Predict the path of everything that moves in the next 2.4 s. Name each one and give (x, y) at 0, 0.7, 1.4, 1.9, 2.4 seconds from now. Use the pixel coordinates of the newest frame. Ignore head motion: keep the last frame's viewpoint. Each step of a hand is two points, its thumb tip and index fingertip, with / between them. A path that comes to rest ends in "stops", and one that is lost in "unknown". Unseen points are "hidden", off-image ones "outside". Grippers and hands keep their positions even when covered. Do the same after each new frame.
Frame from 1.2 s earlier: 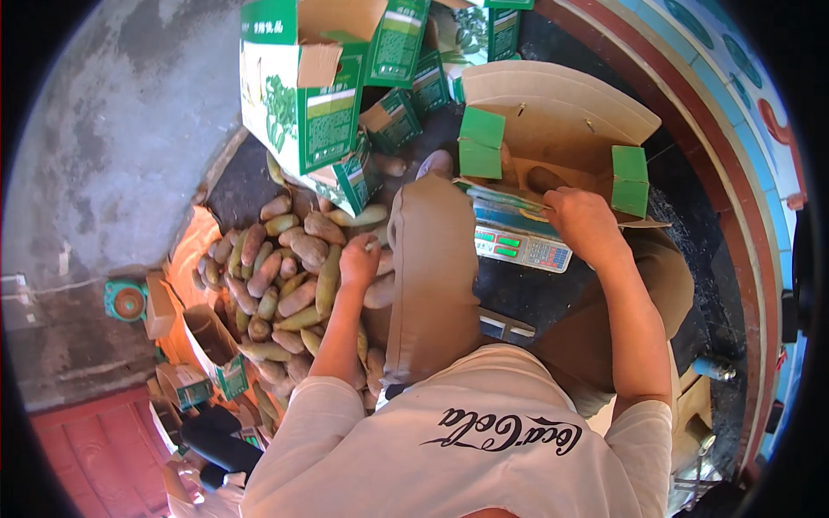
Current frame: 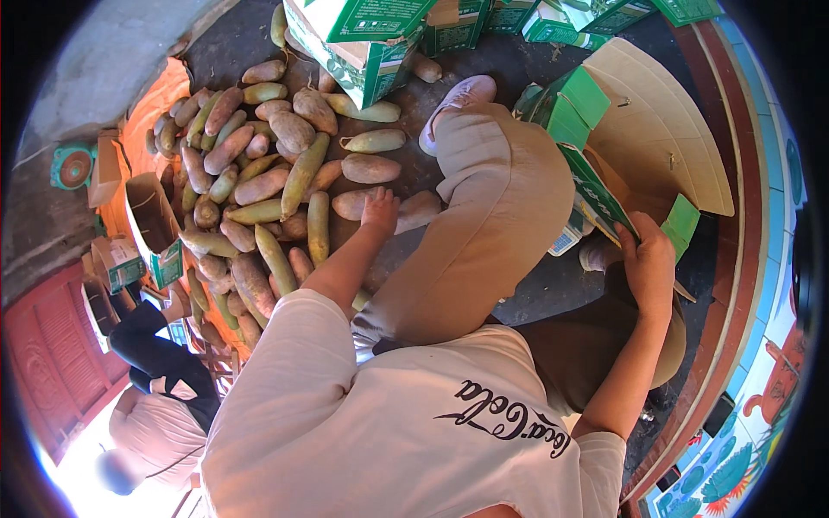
large brown oblong vegetable: (359, 203) (351, 219) (515, 103) (677, 214) (426, 242)
left hand: (393, 214)/(397, 203) (372, 227)/(376, 207) (438, 105)/(387, 36) (657, 196)/(655, 140) (566, 110)/(574, 77)
right hand: (624, 226)/(631, 227) (620, 228)/(627, 228) (605, 222)/(609, 220) stops

